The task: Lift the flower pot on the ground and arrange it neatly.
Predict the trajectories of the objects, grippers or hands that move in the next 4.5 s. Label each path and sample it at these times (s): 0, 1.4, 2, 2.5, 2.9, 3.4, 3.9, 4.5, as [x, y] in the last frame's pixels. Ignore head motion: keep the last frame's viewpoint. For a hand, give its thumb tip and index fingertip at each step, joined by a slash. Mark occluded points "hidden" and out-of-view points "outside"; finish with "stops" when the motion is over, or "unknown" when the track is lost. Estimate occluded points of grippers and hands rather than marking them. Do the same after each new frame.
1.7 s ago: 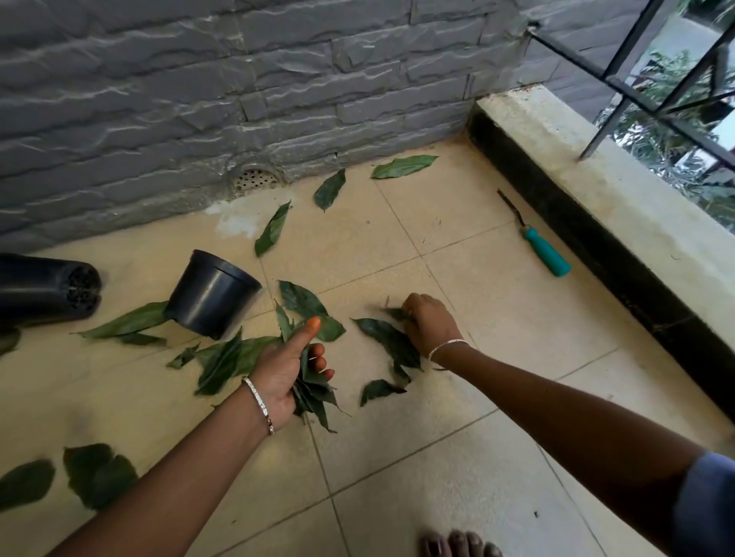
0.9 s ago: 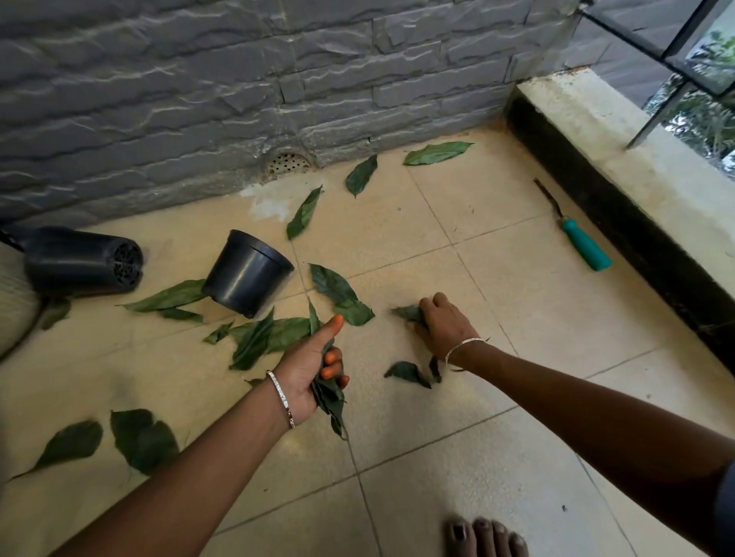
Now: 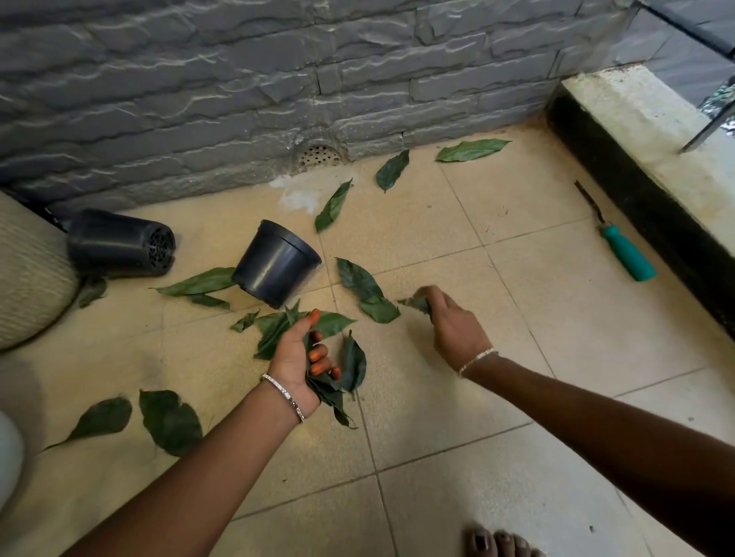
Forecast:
bunch of green leaves: [327, 388] [321, 382] [422, 288] hidden hidden hidden hidden hidden
handful of crumpled green leaves: [419, 303] [403, 333] [504, 264] hidden hidden hidden hidden hidden
left hand: [321, 311]/[318, 339] [320, 313]/[318, 336] [402, 220]/[409, 244] unknown
right hand: [432, 318]/[419, 299] [392, 338]/[400, 339] [499, 239]/[492, 211] unknown

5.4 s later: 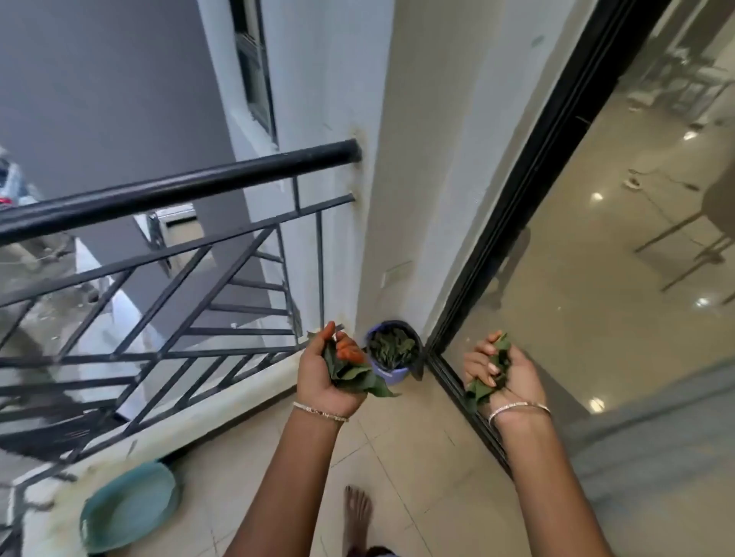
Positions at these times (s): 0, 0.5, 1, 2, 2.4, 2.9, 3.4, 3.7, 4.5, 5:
bunch of green leaves: [356, 376] [395, 317] [397, 328] hidden hidden hidden hidden hidden hidden hidden
handful of crumpled green leaves: [489, 373] [476, 318] [448, 343] [410, 335] hidden hidden hidden hidden hidden hidden
left hand: [338, 323]/[337, 338] [389, 293]/[388, 296] [398, 313]/[398, 316] [379, 329]/[382, 329] [395, 322]/[400, 322] [497, 280]/[505, 280] [699, 390]/[716, 394] outside unknown
right hand: [506, 337]/[500, 338] [483, 295]/[481, 296] [456, 330]/[453, 329] [404, 330]/[406, 340] [432, 340]/[429, 339] [529, 309]/[530, 306] [726, 483]/[731, 471] outside unknown

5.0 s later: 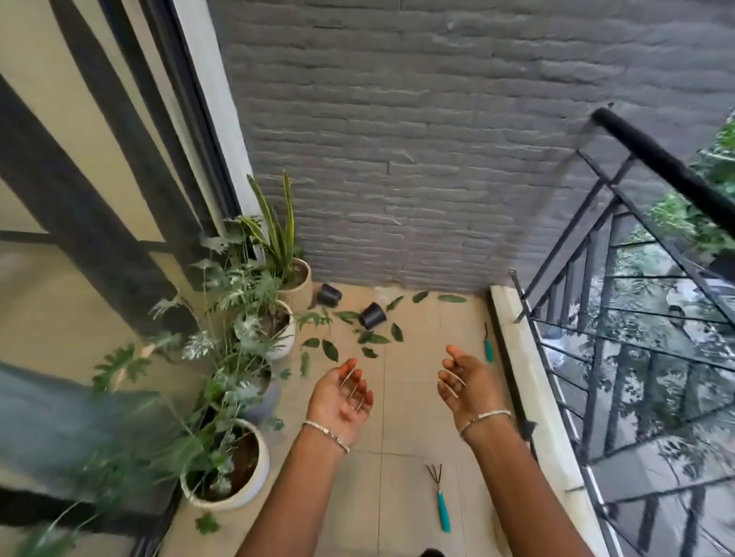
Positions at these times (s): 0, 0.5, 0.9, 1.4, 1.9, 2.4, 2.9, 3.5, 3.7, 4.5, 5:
bunch of dark green leaves: [330, 350] [330, 350] [330, 350] [330, 350] [330, 350] [328, 348] [326, 354] [327, 372] [328, 372] [333, 366] [351, 360]
oval green leaf: [311, 342] [311, 342] [311, 342] [311, 342] [311, 342] [311, 342] [311, 342] [315, 344] [320, 347] [329, 343] [358, 357]
left hand: [353, 368]/[358, 363] [351, 296]/[354, 291] [353, 275]/[358, 270] [347, 305]/[351, 303] [349, 329]/[352, 330] [321, 347]/[325, 345] [327, 343]/[331, 347] [323, 352]/[328, 354] [324, 351]/[328, 355] [325, 343]/[329, 351] [346, 344]/[348, 347]
right hand: [453, 356]/[443, 349] [425, 271]/[417, 270] [406, 247]/[401, 250] [379, 292]/[376, 293] [353, 342]/[349, 341] [335, 359]/[331, 350] [333, 359]/[331, 352] [324, 347]/[318, 343] [334, 353]/[332, 352] [338, 347]/[339, 345] [372, 352]/[371, 347]

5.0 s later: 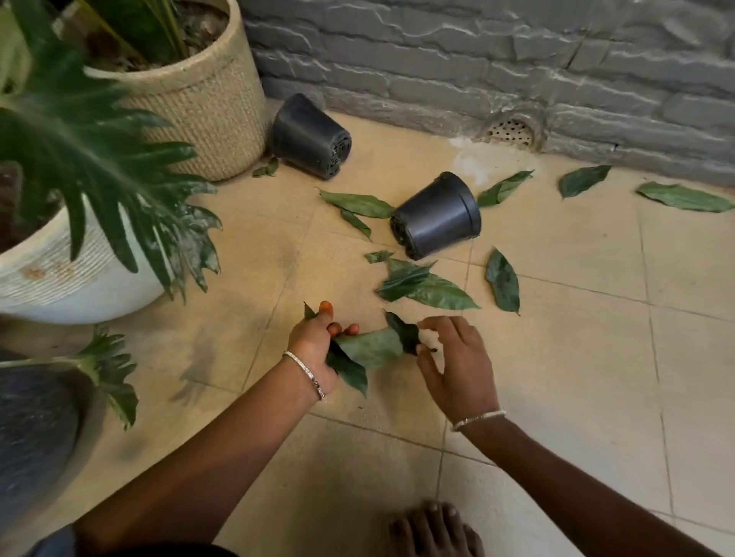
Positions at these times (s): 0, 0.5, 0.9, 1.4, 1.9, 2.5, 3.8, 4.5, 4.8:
bunch of dark green leaves: [343, 362] [326, 369] [333, 370] [342, 370] [355, 366] [333, 365] [350, 355] [332, 352] [302, 359]
curled dark leaf: [403, 332] [403, 332] [403, 333] [403, 334] [356, 334] hidden hidden hidden hidden
overlapping green leaves: [423, 286] [423, 286] [423, 286] [423, 286] [423, 286] [403, 284] [413, 294] hidden hidden
left hand: [333, 305]/[338, 318] [328, 323]/[325, 330] [354, 294]/[363, 326] [341, 310]/[352, 319] [368, 302]/[374, 323] [334, 301]/[347, 310] [344, 290]/[359, 301] [328, 294]/[338, 307] [314, 288]/[320, 302]
right hand: [418, 350]/[421, 330] [385, 370]/[383, 336] [360, 351]/[353, 330] [397, 347]/[423, 336] [357, 347]/[363, 338] [416, 285]/[417, 271] [421, 299]/[423, 298] [390, 291]/[384, 267] [378, 272]/[369, 259]

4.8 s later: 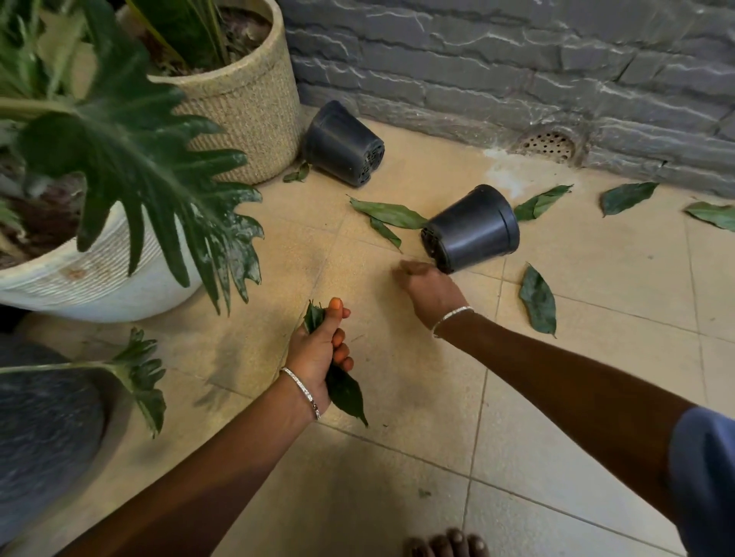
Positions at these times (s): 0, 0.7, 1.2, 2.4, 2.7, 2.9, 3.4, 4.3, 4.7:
bunch of dark green leaves: [339, 379] [343, 369] [295, 369] [342, 388] [432, 393] [462, 401] [447, 385] [375, 374] [325, 372]
small leaf scrap: [404, 268] [334, 324] hidden hidden hidden hidden hidden hidden hidden
small withered leaf: [297, 172] [297, 172] [297, 172] [386, 296] [446, 329] hidden hidden hidden hidden
dark green pointed leaf: [537, 300] [537, 300] [537, 300] [537, 300] [537, 300] [537, 300] [537, 296] [381, 341] hidden
left hand: [344, 299]/[349, 314] [338, 286]/[354, 313] [288, 282]/[292, 309] [339, 300]/[345, 328] [436, 293]/[447, 339] [479, 312]/[479, 347] [455, 307]/[463, 329] [386, 307]/[393, 319] [327, 307]/[323, 319]
right hand: [407, 284]/[398, 270] [345, 330]/[335, 322] [317, 222]/[298, 189] [398, 303]/[384, 294] [460, 342]/[449, 328] [472, 388]/[451, 376] [529, 338]/[540, 300] [386, 329]/[385, 322] [385, 264]/[373, 239]

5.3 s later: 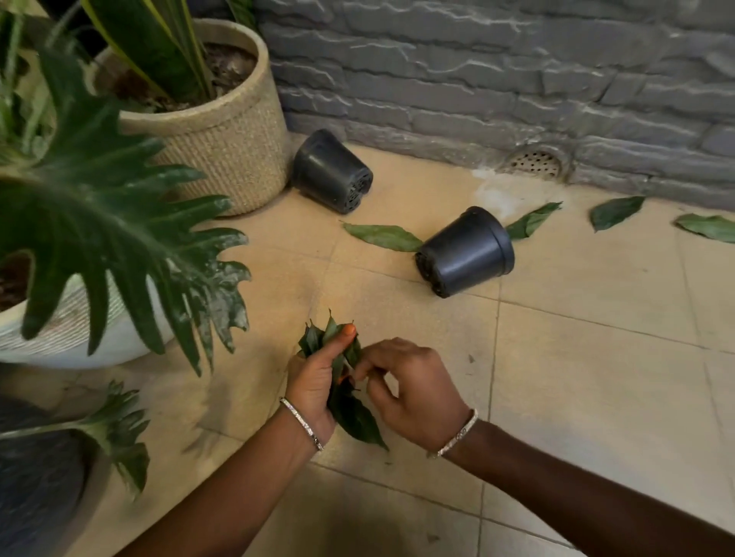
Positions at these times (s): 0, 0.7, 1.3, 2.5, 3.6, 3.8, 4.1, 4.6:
bunch of dark green leaves: [347, 396] [322, 408] [383, 356] [490, 284] [540, 286] [548, 279] [570, 276] [590, 267]
long light green leaf: [384, 237] [370, 239] [462, 347] [518, 224] [635, 203] [612, 206] [620, 218] [621, 211]
slender green leaf: [532, 221] [532, 221] [532, 221] [543, 212] [632, 205] [609, 208] [617, 220] [617, 212]
left hand: [361, 330]/[357, 338] [323, 342]/[330, 340] [418, 269]/[395, 277] [509, 198]/[492, 215] [550, 223]/[535, 232] [558, 214]/[543, 224] [582, 212]/[569, 219] [604, 205]/[594, 210]
right hand: [372, 376]/[355, 378] [377, 246]/[376, 228] [469, 353]/[468, 342] [537, 240]/[524, 197] [625, 216]/[641, 196] [607, 225]/[608, 200] [627, 236]/[635, 214] [630, 220]/[631, 209]

